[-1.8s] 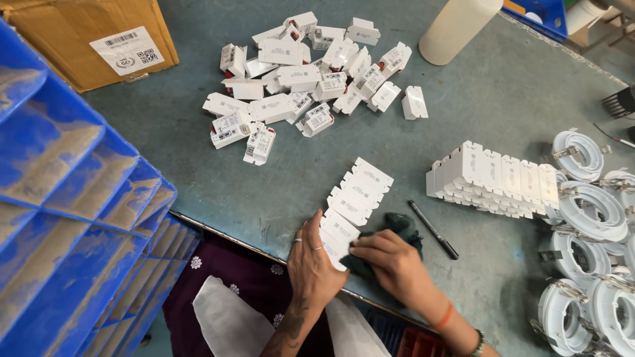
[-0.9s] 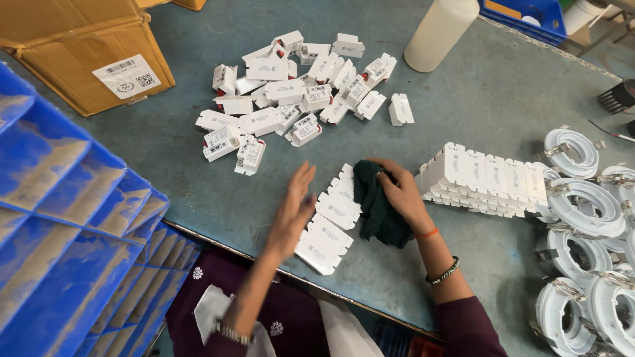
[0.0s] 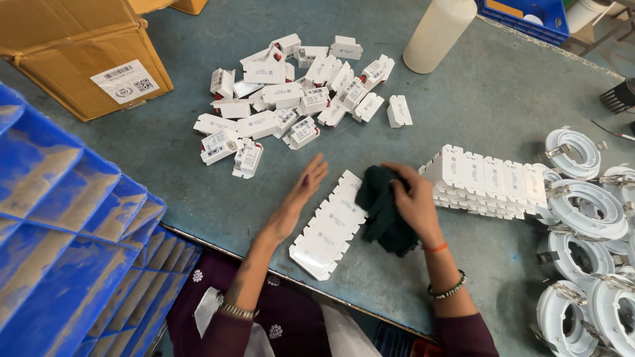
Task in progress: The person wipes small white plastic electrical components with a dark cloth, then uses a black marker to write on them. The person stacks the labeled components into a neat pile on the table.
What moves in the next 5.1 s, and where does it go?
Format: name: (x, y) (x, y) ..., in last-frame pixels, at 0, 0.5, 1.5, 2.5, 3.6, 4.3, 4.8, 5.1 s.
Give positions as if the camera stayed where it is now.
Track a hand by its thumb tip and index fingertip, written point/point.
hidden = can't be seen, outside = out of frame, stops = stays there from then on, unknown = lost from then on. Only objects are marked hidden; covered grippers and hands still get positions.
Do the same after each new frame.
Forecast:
dark green cloth: (385, 210) (367, 211) (319, 288) (338, 292) (343, 256) (391, 218) (369, 154) (371, 151)
black marker cap: (434, 260) (434, 260) (434, 260) (434, 260) (434, 260) (434, 260) (434, 260) (408, 267)
left hand: (308, 176)/(320, 153) (328, 275)/(277, 228) (306, 285)/(263, 238) (312, 275)/(274, 244) (319, 284)/(279, 243) (321, 276)/(267, 235) (319, 279)/(269, 238) (323, 282)/(270, 240)
right hand: (393, 181)/(384, 163) (349, 188)/(342, 171) (336, 277)/(309, 260) (320, 293)/(300, 274) (322, 246)/(310, 230) (387, 192)/(367, 179) (403, 188)/(402, 179) (414, 243)/(419, 240)

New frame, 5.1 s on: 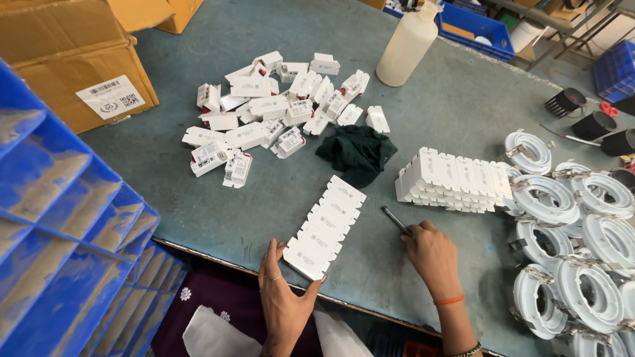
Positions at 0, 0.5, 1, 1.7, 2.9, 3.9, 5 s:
black marker pen: (405, 229) (397, 265) (453, 237) (357, 211) (378, 260) (353, 277) (352, 277)
black marker cap: (401, 258) (358, 274) hidden hidden hidden (297, 271) (298, 271)
left hand: (323, 279)/(269, 242) (338, 296)/(318, 272) (334, 306)/(342, 314) (304, 275)/(282, 232) (320, 282)/(310, 241) (311, 277)/(307, 246) (312, 279)/(307, 246)
right hand: (405, 235)/(409, 232) (387, 272)/(385, 265) (444, 238)/(434, 234) (367, 200)/(352, 179) (342, 263)/(346, 260) (319, 268)/(324, 267) (319, 271)/(325, 270)

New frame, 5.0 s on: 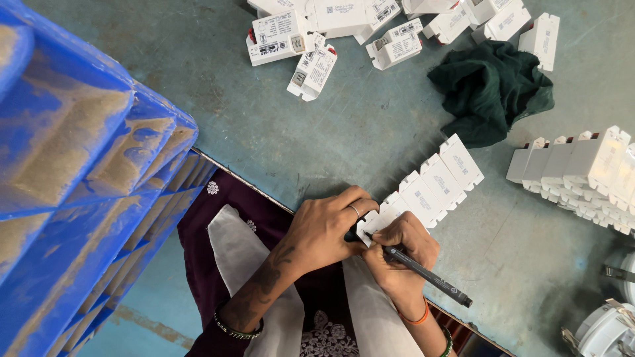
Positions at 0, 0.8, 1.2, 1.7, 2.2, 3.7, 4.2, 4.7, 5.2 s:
black marker pen: (421, 271) (420, 269) (422, 269) (423, 268) (424, 268) (446, 252) stops
left hand: (366, 247)/(373, 209) (364, 244)/(373, 210) (367, 246)/(374, 211) (370, 245)/(375, 211) (369, 246)/(374, 212) (377, 257)/(388, 199) stops
right hand: (378, 242)/(387, 246) (379, 242)/(387, 245) (381, 238)/(389, 242) (382, 238)/(390, 241) (385, 238)/(392, 241) (403, 226)/(412, 230) stops

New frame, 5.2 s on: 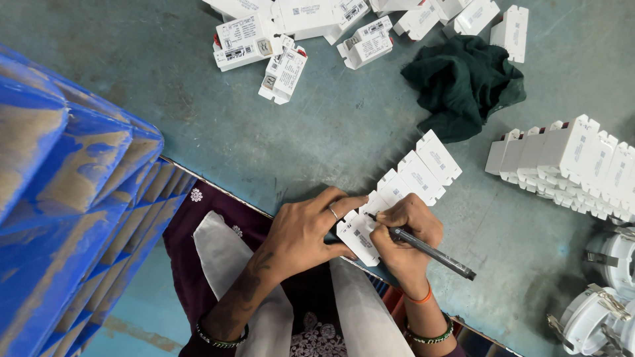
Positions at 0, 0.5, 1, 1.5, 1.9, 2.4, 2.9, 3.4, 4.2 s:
black marker pen: (423, 246) (425, 245) (424, 245) (424, 244) (426, 244) (433, 247) (472, 241) (452, 221) (446, 215)
black marker cap: hidden hidden hidden hidden hidden hidden (338, 177) (357, 180) (358, 181)
left hand: (358, 256)/(364, 197) (359, 255)/(364, 198) (359, 256)/(364, 198) (358, 255)/(364, 197) (357, 256)/(363, 197) (357, 257)/(364, 195) (360, 178)/(366, 161) (386, 178)/(379, 172) (385, 176)/(379, 175)
right hand: (381, 222)/(392, 228) (383, 218)/(391, 222) (383, 219)/(391, 224) (385, 217)/(391, 218) (386, 217)/(392, 220) (392, 223)/(399, 225) (426, 210)/(431, 212) (404, 200)/(410, 198) (401, 196)/(407, 196)

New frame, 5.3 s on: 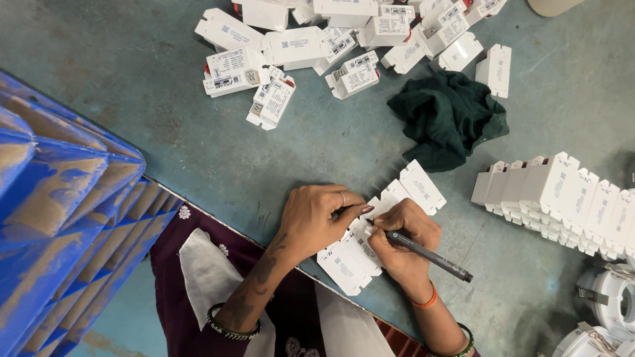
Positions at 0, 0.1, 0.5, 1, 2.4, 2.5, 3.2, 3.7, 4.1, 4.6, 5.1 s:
black marker pen: (420, 251) (420, 251) (425, 251) (423, 251) (427, 246) (426, 246) (429, 248) (428, 247) (429, 247) (460, 229) (441, 231)
black marker cap: (338, 212) (338, 213) (338, 213) (340, 212) (338, 213) (338, 213) (338, 213) (338, 213) (338, 214) (353, 186) (357, 191)
left hand: (366, 206)/(360, 203) (367, 206)/(361, 204) (367, 206)/(361, 205) (367, 207)/(361, 204) (366, 207)/(360, 206) (365, 206)/(360, 206) (367, 206)/(361, 206) (366, 206)/(360, 205) (366, 207)/(359, 205) (380, 185)/(373, 182) (384, 190)/(378, 186)
right hand: (379, 228)/(393, 233) (379, 227)/(392, 233) (382, 228)/(395, 234) (382, 226)/(396, 234) (384, 223)/(398, 231) (383, 223)/(398, 231) (387, 223)/(400, 231) (386, 222)/(401, 231) (388, 224)/(403, 231) (413, 210)/(424, 217) (398, 209)/(412, 217)

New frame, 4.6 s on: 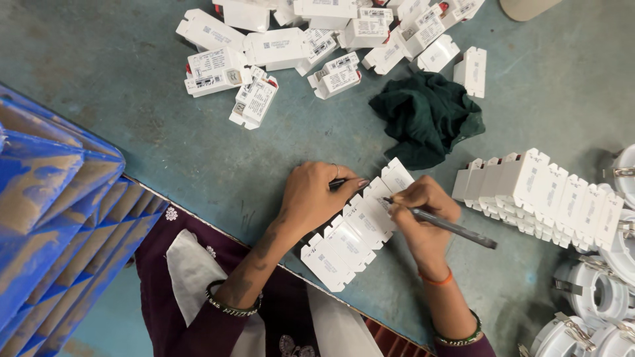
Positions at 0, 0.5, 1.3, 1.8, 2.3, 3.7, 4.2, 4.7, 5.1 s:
black marker pen: (440, 223) (423, 225) (422, 226) (423, 225) (429, 223) stops
right hand: (396, 206)/(406, 212) (382, 206)/(395, 213) (383, 206)/(395, 212) (386, 204)/(397, 211) (391, 202)/(400, 209) stops

